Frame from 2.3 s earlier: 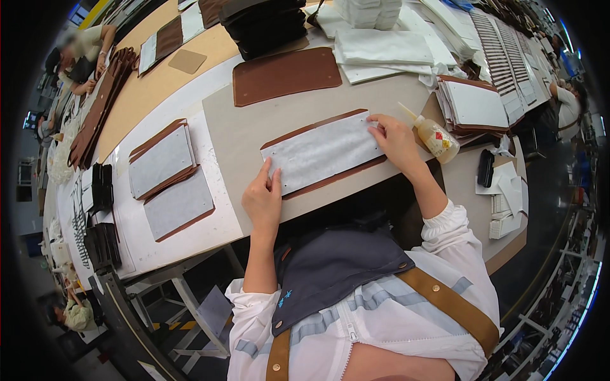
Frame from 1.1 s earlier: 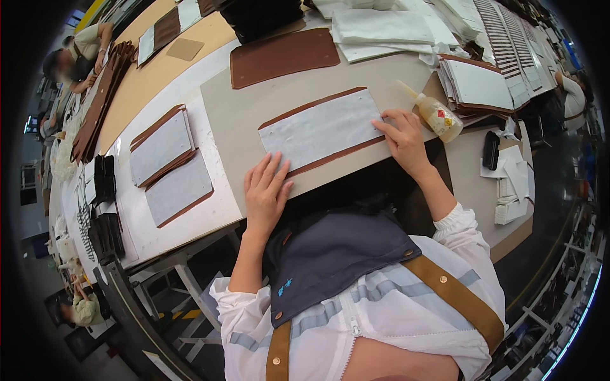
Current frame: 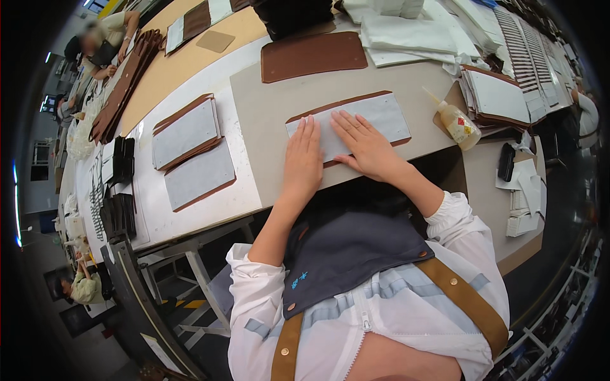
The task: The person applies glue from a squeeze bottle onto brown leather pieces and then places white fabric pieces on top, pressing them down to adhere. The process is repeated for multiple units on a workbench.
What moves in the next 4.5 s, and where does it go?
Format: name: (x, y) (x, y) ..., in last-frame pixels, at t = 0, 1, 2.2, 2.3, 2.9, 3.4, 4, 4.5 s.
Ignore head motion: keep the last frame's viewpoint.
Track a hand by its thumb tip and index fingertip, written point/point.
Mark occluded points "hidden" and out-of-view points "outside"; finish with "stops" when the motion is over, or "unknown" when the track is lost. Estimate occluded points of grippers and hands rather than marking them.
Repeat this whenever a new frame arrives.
glue squeeze bottle: (459, 126) (459, 126) (459, 126) (459, 126) (459, 126) (454, 126) (451, 113) (438, 112)
brown leather piece: (314, 55) (314, 55) (314, 55) (314, 55) (315, 53) (338, 105) (351, 129) (349, 133)
left hand: (321, 152)/(318, 123) (291, 138)/(287, 133) (306, 78)/(303, 64) (306, 77)/(304, 66) (302, 73)/(299, 72) (328, 132)/(325, 129) (359, 185)/(358, 148) (346, 177)/(346, 148)
right hand: (337, 160)/(334, 121) (378, 134)/(395, 99) (385, 131)/(394, 109) (385, 131)/(394, 109) (440, 133)/(447, 118) (459, 140)/(475, 128) (459, 113)/(470, 105) (439, 111)/(458, 106)

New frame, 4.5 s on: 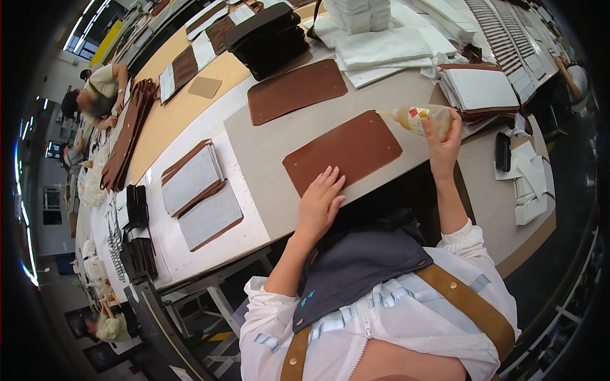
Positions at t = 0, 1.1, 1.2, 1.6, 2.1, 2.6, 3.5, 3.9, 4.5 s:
glue squeeze bottle: (422, 120) (409, 125) (403, 129) (377, 139) (342, 153) (322, 128) (332, 154) (411, 77) (412, 79)
left hand: (345, 200)/(340, 173) (275, 194)/(261, 177) (266, 199)/(254, 185) (261, 205)/(253, 192) stops
right hand: (422, 119)/(441, 109) (405, 127)/(427, 110) (399, 130)/(421, 112) (371, 144)/(391, 119) (333, 163)/(346, 132) (319, 135)/(318, 103) (328, 160)/(317, 130) (428, 66)/(404, 62) (416, 72)/(416, 59)

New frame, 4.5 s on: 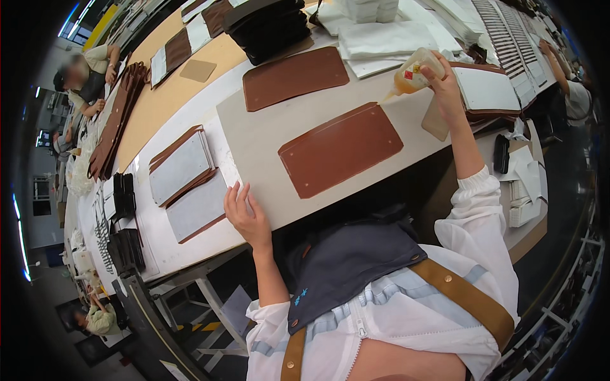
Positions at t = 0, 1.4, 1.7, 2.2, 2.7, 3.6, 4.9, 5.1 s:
glue squeeze bottle: (417, 73) (451, 166) (446, 170) (419, 187) (374, 203) (443, 122) stops
right hand: (422, 66)/(422, 53) (453, 168)/(468, 159) (442, 174)/(466, 165) (411, 193)/(441, 175) (367, 215)/(396, 190) (455, 126)/(470, 123) (381, 34)/(380, 34) (365, 48)/(367, 43)

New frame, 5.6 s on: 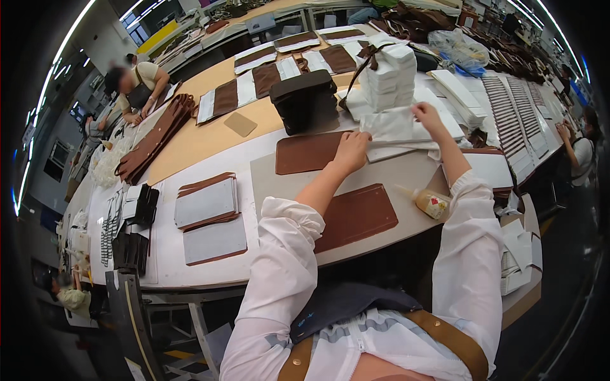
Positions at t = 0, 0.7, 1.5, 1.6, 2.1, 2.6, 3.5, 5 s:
white fabric piece: (396, 127) (420, 158) (327, 181) (329, 194) (343, 221) stops
left hand: (363, 151)/(370, 138) (398, 103)/(405, 87) (274, 167)/(263, 147) (286, 195)/(268, 169) (311, 234)/(307, 220) (311, 230)/(304, 218) (310, 231)/(302, 219) (304, 237)/(300, 222)
right hand: (416, 105)/(415, 108) (425, 111)/(407, 112) (392, 169)/(384, 168) (392, 177)/(387, 178) (393, 196)/(391, 195) (393, 193)/(392, 195) (389, 197)/(391, 181) (398, 207)/(395, 197)

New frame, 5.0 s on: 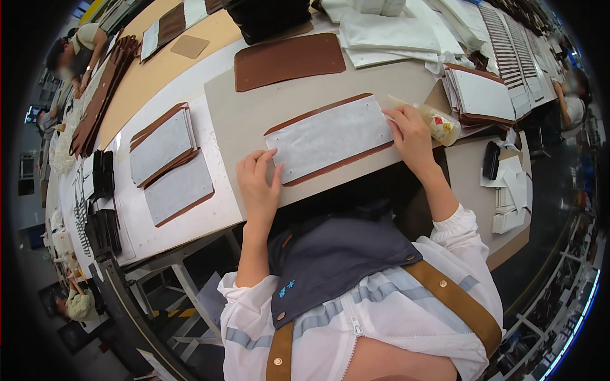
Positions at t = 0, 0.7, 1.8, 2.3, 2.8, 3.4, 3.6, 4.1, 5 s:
brown leather piece: (330, 140) (330, 140) (330, 140) (330, 140) (324, 131) (158, 145) stops
white fabric piece: (330, 139) (329, 139) (326, 139) (326, 139) (323, 132) (157, 145) stops
brown leather piece: (290, 60) (290, 60) (290, 60) (290, 60) (290, 60) (290, 60) (290, 60) (290, 60) (308, 94)
left hand: (279, 166)/(271, 149) (269, 174)/(271, 154) (278, 154)/(250, 139) (280, 146)/(268, 135) (267, 123)/(269, 124) (116, 146)/(121, 152) (125, 140)/(117, 146) (284, 86)/(281, 68) (300, 117)/(295, 114)
right hand: (390, 123)/(387, 112) (395, 128)/(389, 116) (357, 140)/(375, 98) (366, 135)/(379, 102) (369, 134)/(379, 105) (368, 135)/(377, 108) (369, 135)/(376, 109) (388, 137)/(392, 116) (448, 131)/(451, 120)

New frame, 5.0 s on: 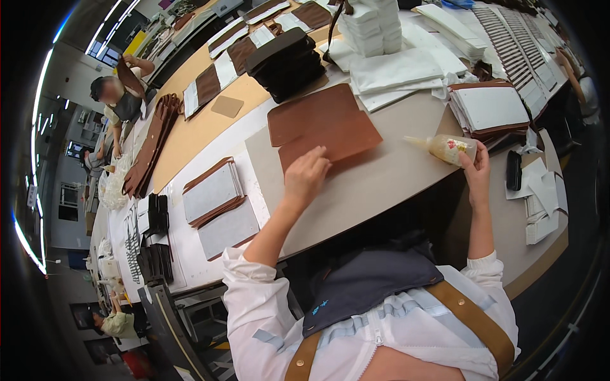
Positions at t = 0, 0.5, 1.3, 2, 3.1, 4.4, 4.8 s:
glue squeeze bottle: (452, 150) (441, 138) (425, 140) (416, 145) (336, 173) (339, 176) (418, 95)
brown leather piece: (331, 144) (350, 174) stops
left hand: (328, 164)/(323, 162) (372, 220)/(363, 188) (297, 208)/(305, 206) (281, 223)/(287, 221) stops
right hand: (464, 152)/(467, 141) (440, 141)/(458, 127) (425, 140)/(443, 129) (414, 147)/(433, 132) (331, 183)/(343, 154) (341, 170)/(335, 148) (431, 82)/(417, 78)

